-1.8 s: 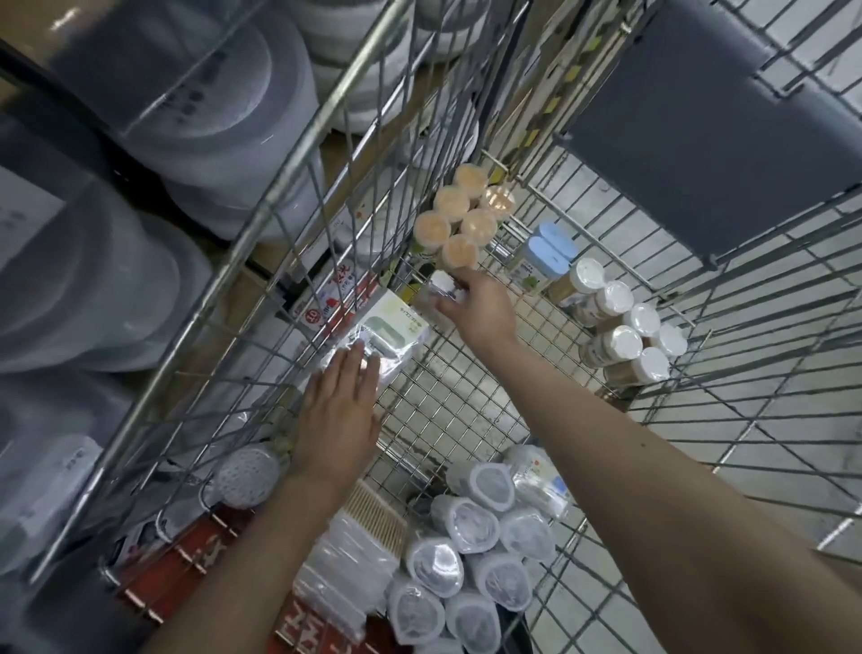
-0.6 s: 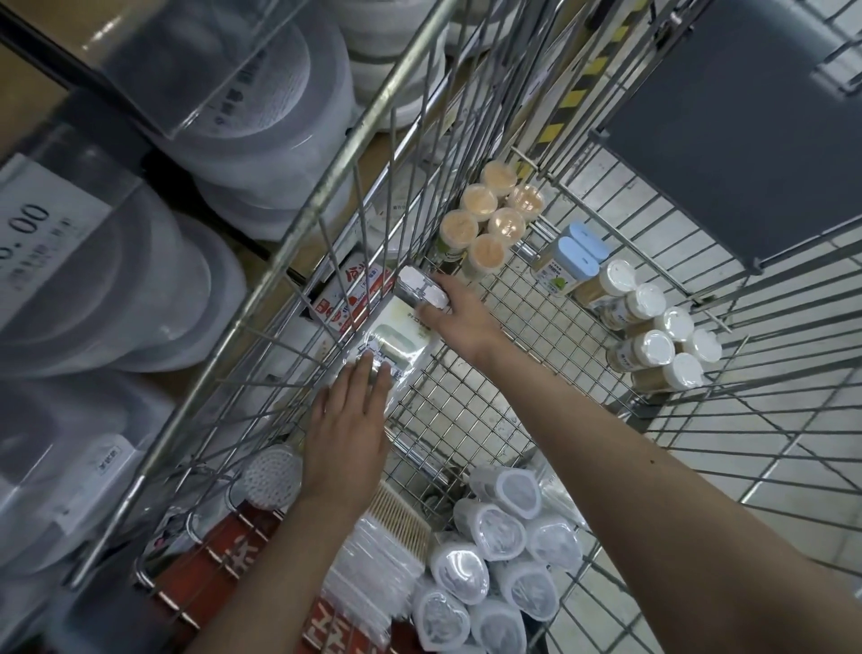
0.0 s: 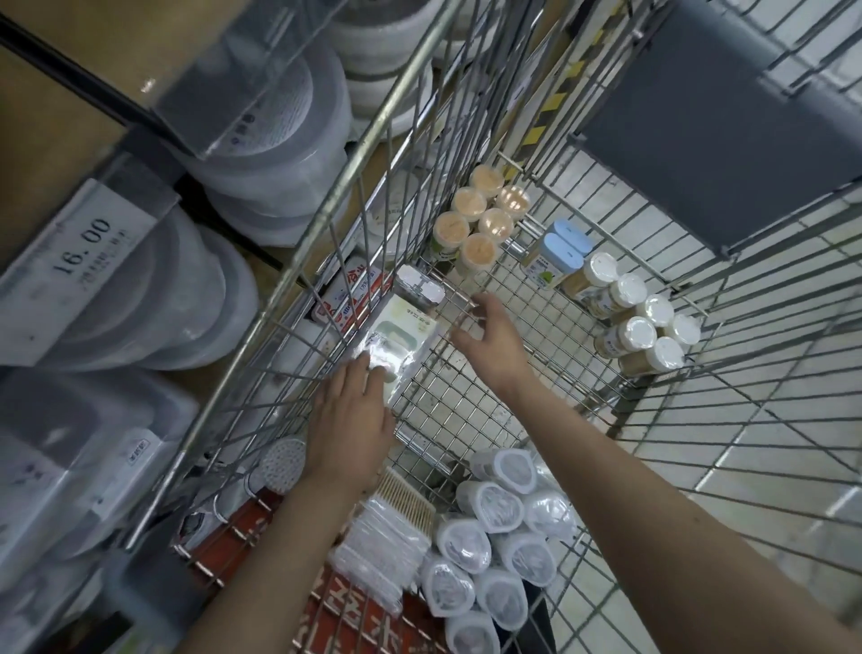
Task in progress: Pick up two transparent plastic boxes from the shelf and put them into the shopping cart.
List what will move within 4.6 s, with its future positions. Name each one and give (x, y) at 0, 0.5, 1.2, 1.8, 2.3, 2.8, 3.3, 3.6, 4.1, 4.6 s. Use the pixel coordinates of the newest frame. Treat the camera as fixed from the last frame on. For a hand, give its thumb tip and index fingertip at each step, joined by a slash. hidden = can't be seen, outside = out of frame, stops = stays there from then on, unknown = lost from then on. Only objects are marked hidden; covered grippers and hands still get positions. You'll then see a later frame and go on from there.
left hand: (386, 400)/(384, 369) (384, 603)/(393, 546) unknown
right hand: (452, 327)/(472, 292) outside/(569, 605) unknown

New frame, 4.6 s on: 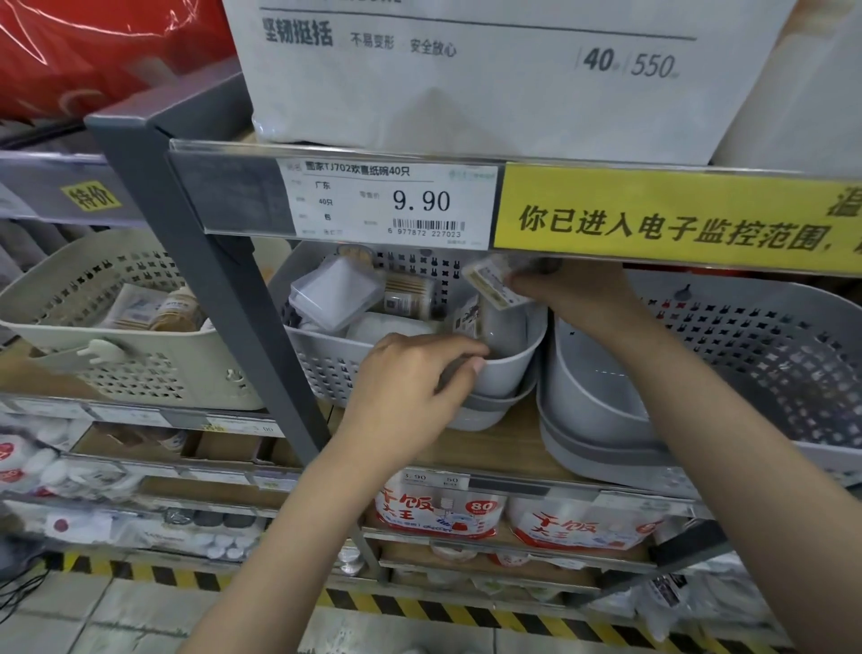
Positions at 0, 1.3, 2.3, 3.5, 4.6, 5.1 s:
clear twin toothpick box with white caps: (497, 281) (492, 284) outside outside outside outside
clear floss pick box with yellow label: (335, 293) (377, 279) outside outside outside outside
left hand: (476, 357)/(486, 351) (406, 265)/(397, 248) outside outside outside outside
right hand: (511, 275)/(521, 276) (510, 281)/(519, 272) outside outside outside outside

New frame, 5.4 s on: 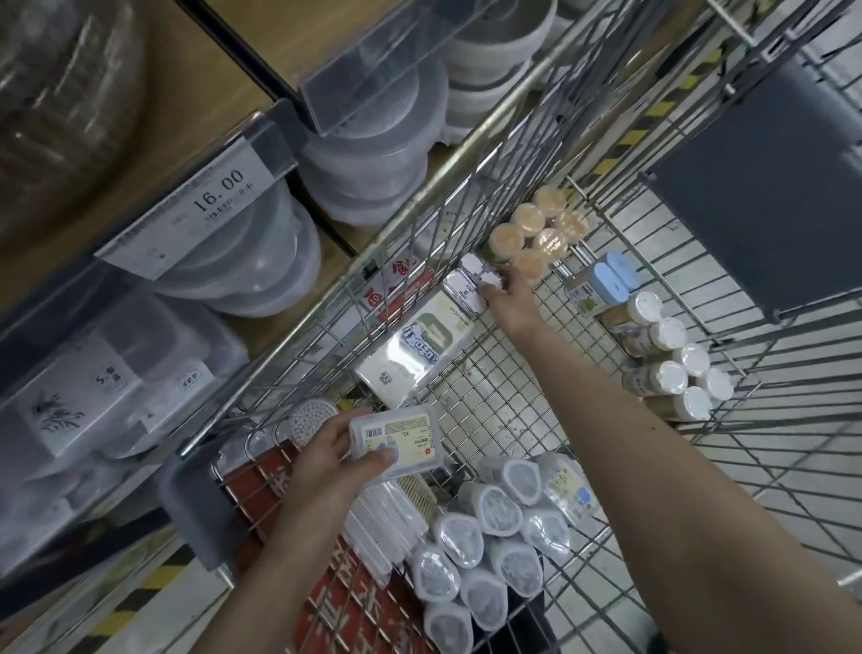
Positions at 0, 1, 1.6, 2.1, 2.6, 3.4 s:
clear floss pick box with yellow label: (396, 442) (596, 462) (567, 477) (578, 494) (578, 494) hidden
left hand: (393, 459)/(380, 414) (586, 438)/(578, 417) (569, 453)/(570, 442) (541, 446)/(543, 429) (443, 571)/(461, 492) unknown
right hand: (482, 281)/(492, 265) (620, 464)/(618, 454) (589, 474)/(584, 466) (614, 474)/(598, 463) outside/(638, 611) unknown

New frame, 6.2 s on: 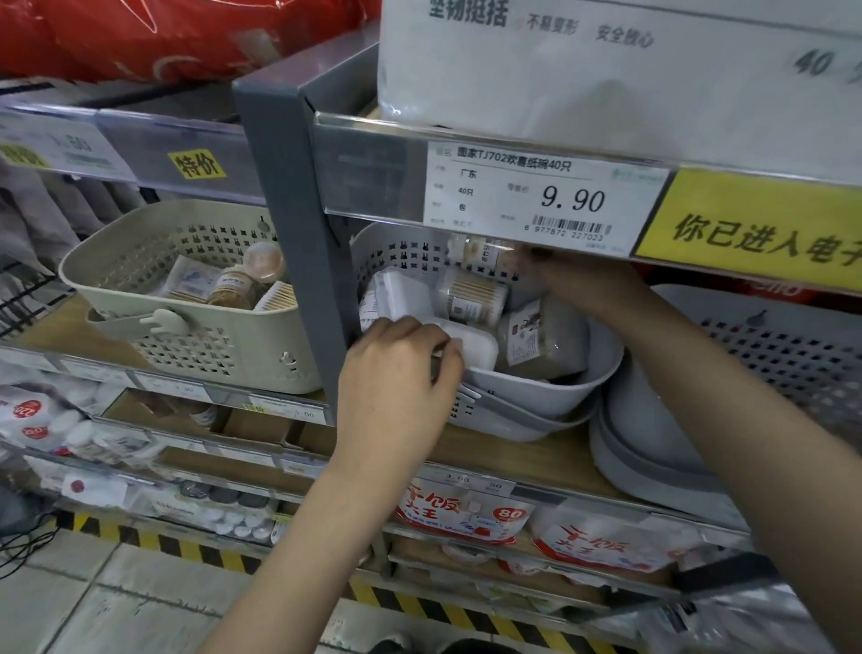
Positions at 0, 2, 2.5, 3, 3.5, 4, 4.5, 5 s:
round toothpick jar with white lid: (482, 252) (452, 297) (452, 297) (458, 295) (645, 385) outside outside outside
round toothpick jar with white lid: hidden hidden hidden (577, 313) (850, 506) hidden outside outside
left hand: (449, 336)/(445, 353) (496, 304)/(440, 274) (497, 303)/(439, 273) (510, 302)/(457, 276) (712, 455)/(684, 362) outside outside outside

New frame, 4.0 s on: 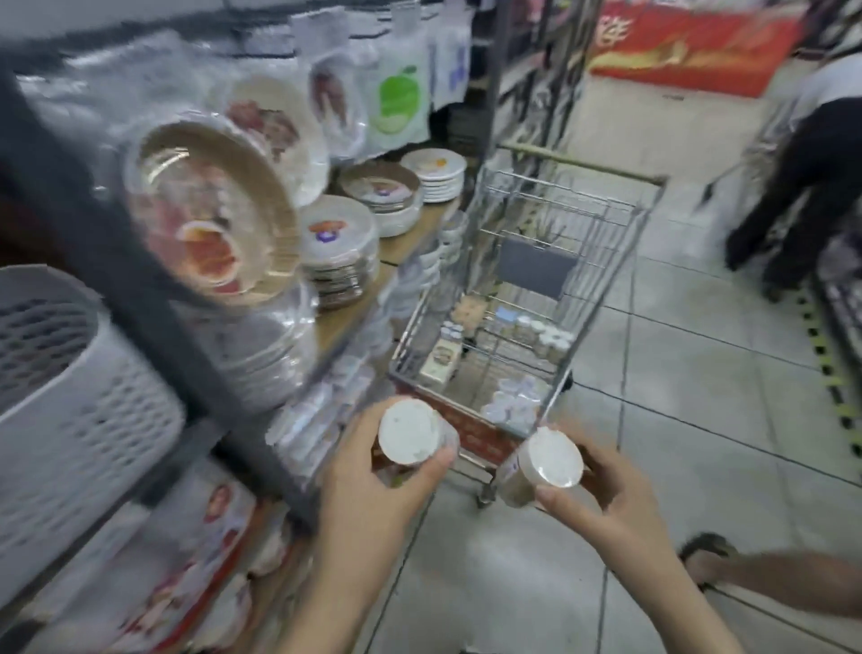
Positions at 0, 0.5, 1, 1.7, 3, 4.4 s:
round toothpick jar with white lid: (412, 434) (492, 303) (499, 264) (507, 315) (519, 321) (518, 322)
round toothpick jar with white lid: (543, 465) (554, 346) (547, 291) (535, 326) (529, 342) (530, 341)
left hand: (456, 456)/(420, 410) (505, 337)/(487, 308) (504, 292)/(494, 275) (512, 335)/(507, 325) stops
right hand: (540, 501)/(540, 434) (541, 358)/(552, 332) (535, 301)/(546, 289) (526, 330)/(533, 326) (519, 347)/(528, 353) (520, 343)/(529, 350)

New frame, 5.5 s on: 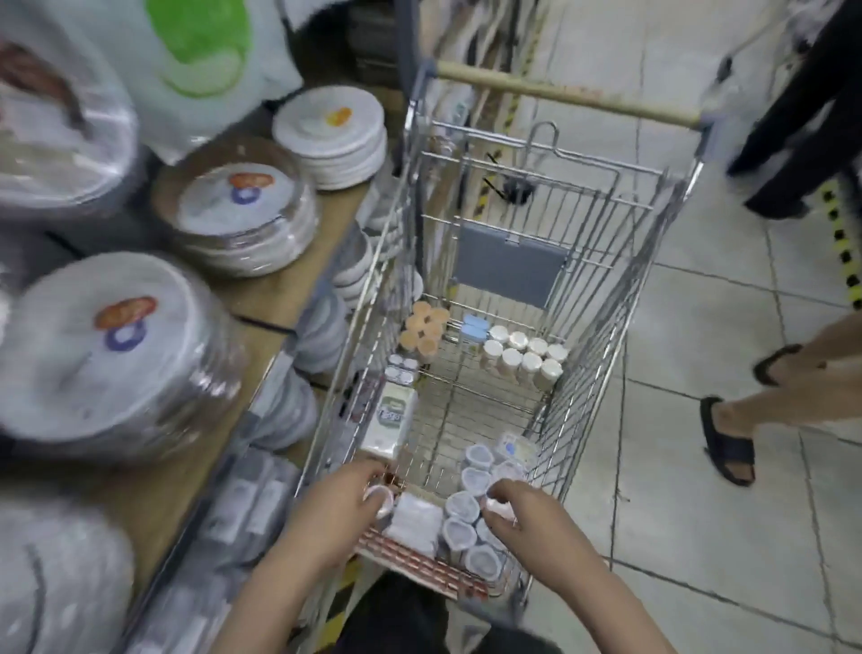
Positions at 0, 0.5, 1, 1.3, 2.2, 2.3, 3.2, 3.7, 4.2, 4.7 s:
left hand: (382, 485)/(387, 459) outside unknown
right hand: (482, 506)/(481, 485) outside unknown

